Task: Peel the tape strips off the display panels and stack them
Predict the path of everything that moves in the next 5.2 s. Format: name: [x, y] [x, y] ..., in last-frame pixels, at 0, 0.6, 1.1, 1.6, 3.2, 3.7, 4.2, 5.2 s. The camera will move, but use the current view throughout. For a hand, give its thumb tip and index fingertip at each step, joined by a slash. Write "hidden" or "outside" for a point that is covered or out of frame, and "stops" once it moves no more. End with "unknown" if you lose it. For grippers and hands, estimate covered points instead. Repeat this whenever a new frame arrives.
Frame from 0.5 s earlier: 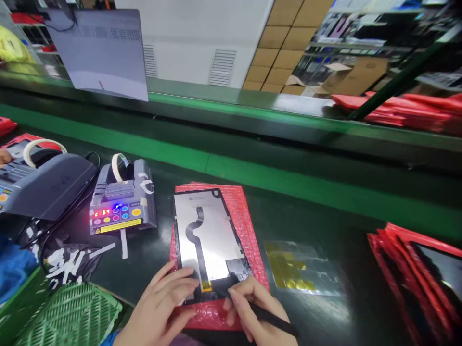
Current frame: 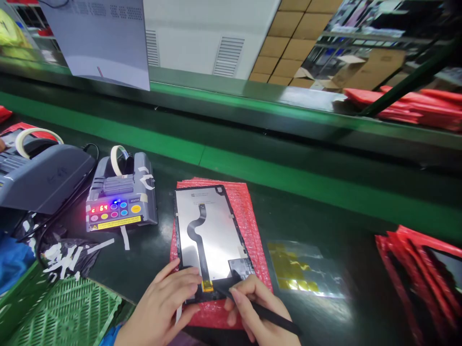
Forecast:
black tweezers: [267, 315] [266, 320] [237, 269] [215, 230] outside outside [389, 330] [380, 341]
display panel with flex cable: [449, 274] [449, 274] [449, 274] [449, 274] [449, 274] hidden [194, 225] [202, 233]
red bubble wrap sleeve: hidden hidden hidden hidden outside outside [201, 242] [204, 246]
white tape strip: [179, 312] [184, 327] [218, 315] [192, 237] [188, 226] [188, 226] hidden hidden
white tape strip: [125, 238] [125, 238] [125, 238] [125, 238] outside [453, 272] [138, 218] [160, 226]
left hand: [193, 304]/[199, 288] [191, 301]/[203, 298] [221, 336]/[241, 337] [200, 304]/[217, 296] outside outside [181, 237]/[156, 218] [185, 250]/[178, 227]

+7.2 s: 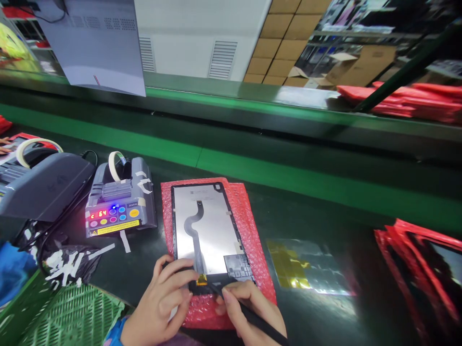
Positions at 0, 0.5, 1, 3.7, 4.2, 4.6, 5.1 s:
black tweezers: [254, 318] [232, 267] [215, 227] hidden [257, 237] [250, 239] [290, 248]
display panel with flex cable: [443, 269] [443, 269] [443, 269] hidden [209, 233] [207, 239] [198, 238]
red bubble wrap sleeve: [435, 271] [435, 271] [435, 271] [240, 266] [209, 252] [208, 259] [200, 252]
white tape strip: [125, 241] [125, 241] [125, 241] [159, 250] [119, 255] [124, 261] [136, 257]
left hand: [179, 291]/[193, 301] [215, 343]/[228, 344] unknown

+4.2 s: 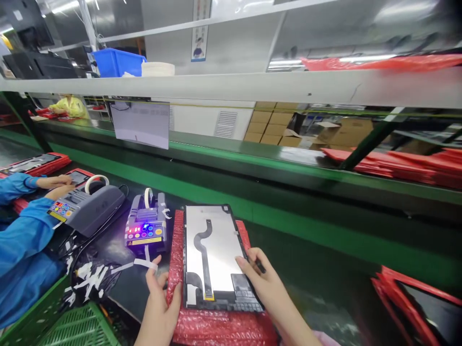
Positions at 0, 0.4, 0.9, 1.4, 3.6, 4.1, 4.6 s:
black tweezers: [256, 266] [250, 268] [285, 281] [365, 345] hidden hidden [240, 257]
display panel with flex cable: [215, 258] [214, 264] [206, 265] [209, 261] [223, 262] stops
white tape strip: [146, 263] [150, 267] [154, 272] [158, 265] [180, 322] [200, 287] [216, 258]
left hand: [178, 278]/[159, 259] [174, 287]/[162, 264] [183, 296]/[163, 262] [189, 280]/[164, 255] [194, 324]/[215, 306] outside outside
right hand: [240, 255]/[255, 267] [231, 259]/[247, 270] [262, 266]/[276, 280] [331, 317]/[330, 324] unknown

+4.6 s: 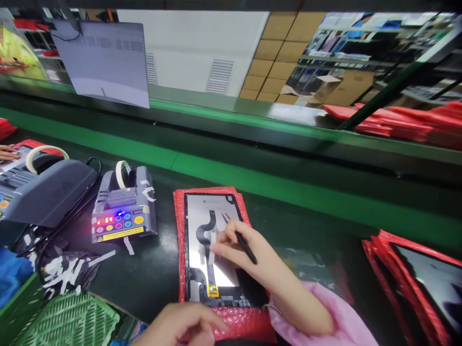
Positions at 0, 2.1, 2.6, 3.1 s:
black tweezers: [242, 242] outside outside outside
display panel with flex cable: [430, 286] [430, 286] [455, 323] [262, 268]
red bubble wrap sleeve: [424, 286] [424, 286] outside [260, 271]
white tape strip: [212, 247] [194, 226] [194, 226] hidden
white tape strip: [128, 246] hidden [402, 268] [209, 222]
right hand: [212, 248]/[239, 248] outside outside outside

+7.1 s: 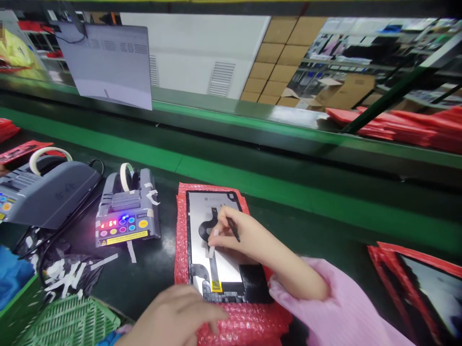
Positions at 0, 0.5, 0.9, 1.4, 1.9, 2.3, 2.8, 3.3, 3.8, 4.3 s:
black tweezers: [232, 226] [216, 216] [228, 194] [343, 327] outside outside outside [296, 258] [343, 255] [323, 284]
display panel with flex cable: [437, 293] [437, 293] [437, 293] [437, 293] [437, 293] outside [356, 310] [238, 246] [211, 247] [216, 247]
red bubble wrap sleeve: [427, 293] [427, 293] [427, 293] [427, 293] [427, 293] outside [316, 284] [219, 256] [211, 262] [218, 261]
white tape strip: [212, 246] [203, 230] [205, 230] [205, 230] [205, 230] [205, 230] [205, 230] hidden hidden hidden
white tape strip: [131, 252] [131, 252] [131, 252] [126, 250] outside [381, 276] [226, 265] [146, 224] [133, 250] [157, 233]
left hand: [206, 334]/[231, 327] [175, 256]/[202, 246] [175, 264]/[198, 258] [135, 265]/[132, 273] outside outside/[400, 293] [291, 303]/[238, 260] [172, 241]/[158, 222] [163, 266]/[152, 246] [198, 253]/[175, 228]
right hand: [209, 239]/[229, 227] [196, 232]/[214, 218] [206, 197]/[226, 198] [299, 298]/[326, 323] outside outside unknown

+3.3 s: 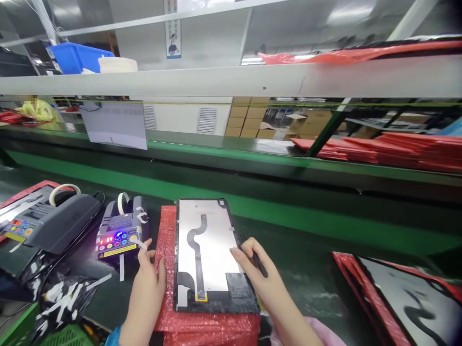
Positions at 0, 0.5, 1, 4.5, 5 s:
black tweezers: [256, 261] [292, 257] [296, 293] [215, 246] [205, 237]
display panel with flex cable: [211, 255] [194, 262] [197, 260] [203, 260] [203, 260]
red bubble wrap sleeve: [202, 271] [193, 275] [198, 273] stops
white tape strip: [139, 242] [127, 264] [147, 248] [191, 250] [188, 251]
left hand: [161, 256]/[150, 241] [152, 279]/[144, 265] [181, 265]/[164, 246] unknown
right hand: [235, 247]/[251, 261] [275, 239]/[265, 246] [274, 276]/[279, 289] [192, 250]/[211, 251] [185, 242]/[201, 237]

